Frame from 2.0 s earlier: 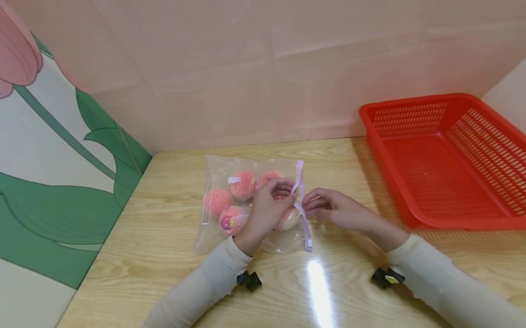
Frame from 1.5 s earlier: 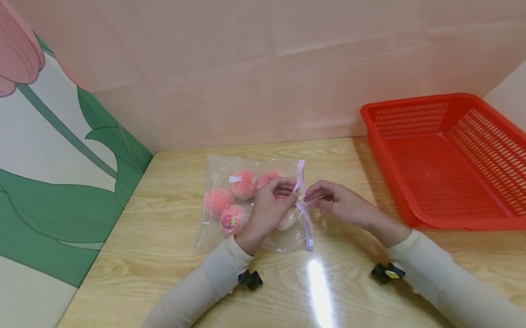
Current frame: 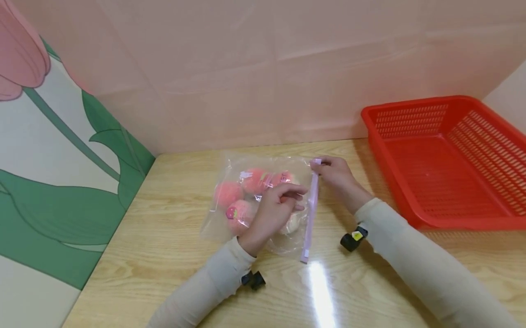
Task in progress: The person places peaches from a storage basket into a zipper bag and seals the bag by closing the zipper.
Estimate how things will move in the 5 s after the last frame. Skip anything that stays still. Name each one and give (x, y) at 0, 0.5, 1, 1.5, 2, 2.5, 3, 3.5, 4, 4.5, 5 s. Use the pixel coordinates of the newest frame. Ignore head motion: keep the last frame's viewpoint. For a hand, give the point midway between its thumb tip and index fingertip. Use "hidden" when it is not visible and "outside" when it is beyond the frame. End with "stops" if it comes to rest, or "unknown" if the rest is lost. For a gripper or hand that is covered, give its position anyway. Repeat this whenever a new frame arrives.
clear zipper bag of peaches: (261, 202) (273, 196) (285, 192) (292, 188) (298, 184) (299, 184) (303, 182) (303, 181) (303, 180) (303, 176) (303, 174)
left hand: (310, 196) (317, 201) (315, 206) (314, 207) (308, 208) (290, 198) (286, 191) (279, 212) (269, 216) (266, 210) (264, 202)
right hand: (321, 164) (341, 168) (356, 181) (366, 193) (368, 206) (362, 200) (363, 200) (356, 214) (362, 218) (362, 211) (364, 204)

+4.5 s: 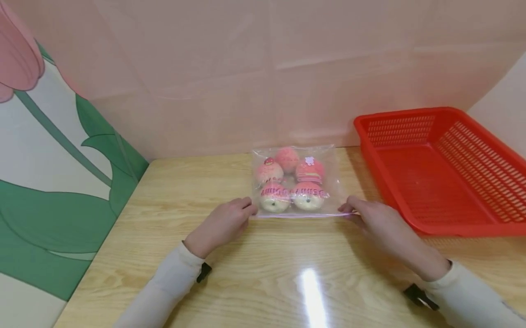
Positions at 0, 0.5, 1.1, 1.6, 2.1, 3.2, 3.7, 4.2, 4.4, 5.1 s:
left hand: (260, 215) (258, 208) (255, 206) (251, 206) (251, 208) (256, 207) stops
right hand: (355, 217) (357, 210) (349, 208) (290, 212) (257, 207) (261, 209) (261, 210) (262, 210) (264, 210) (268, 211)

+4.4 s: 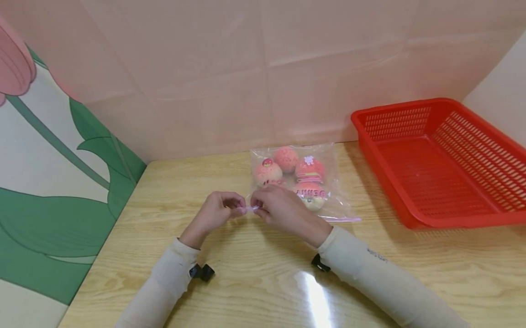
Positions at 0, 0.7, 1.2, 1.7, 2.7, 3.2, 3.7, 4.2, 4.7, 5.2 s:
right hand: (264, 210) (267, 211) (271, 211) (273, 211) (280, 212) (283, 212) (286, 211) (290, 212) (292, 212) (294, 213)

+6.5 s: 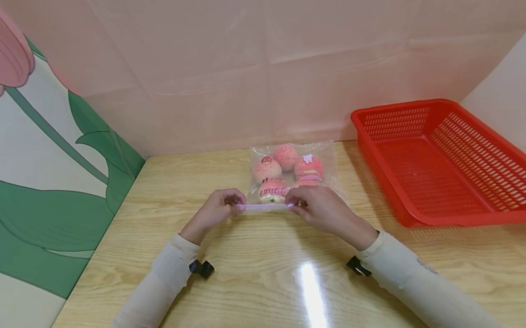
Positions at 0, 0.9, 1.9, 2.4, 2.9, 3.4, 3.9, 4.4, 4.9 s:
right hand: (298, 209) (304, 210) (315, 211) (321, 212) (324, 212) (328, 213) (332, 213) (337, 213) (342, 214)

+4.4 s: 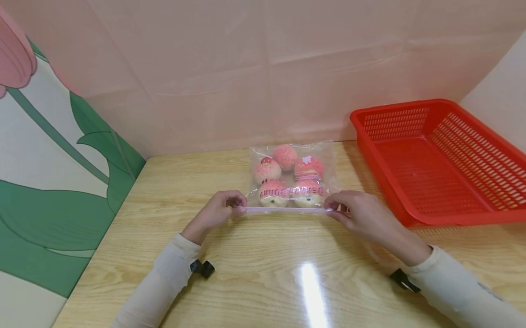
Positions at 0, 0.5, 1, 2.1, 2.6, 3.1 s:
right hand: (337, 213) (341, 214) (346, 214) (356, 210) (353, 207) unknown

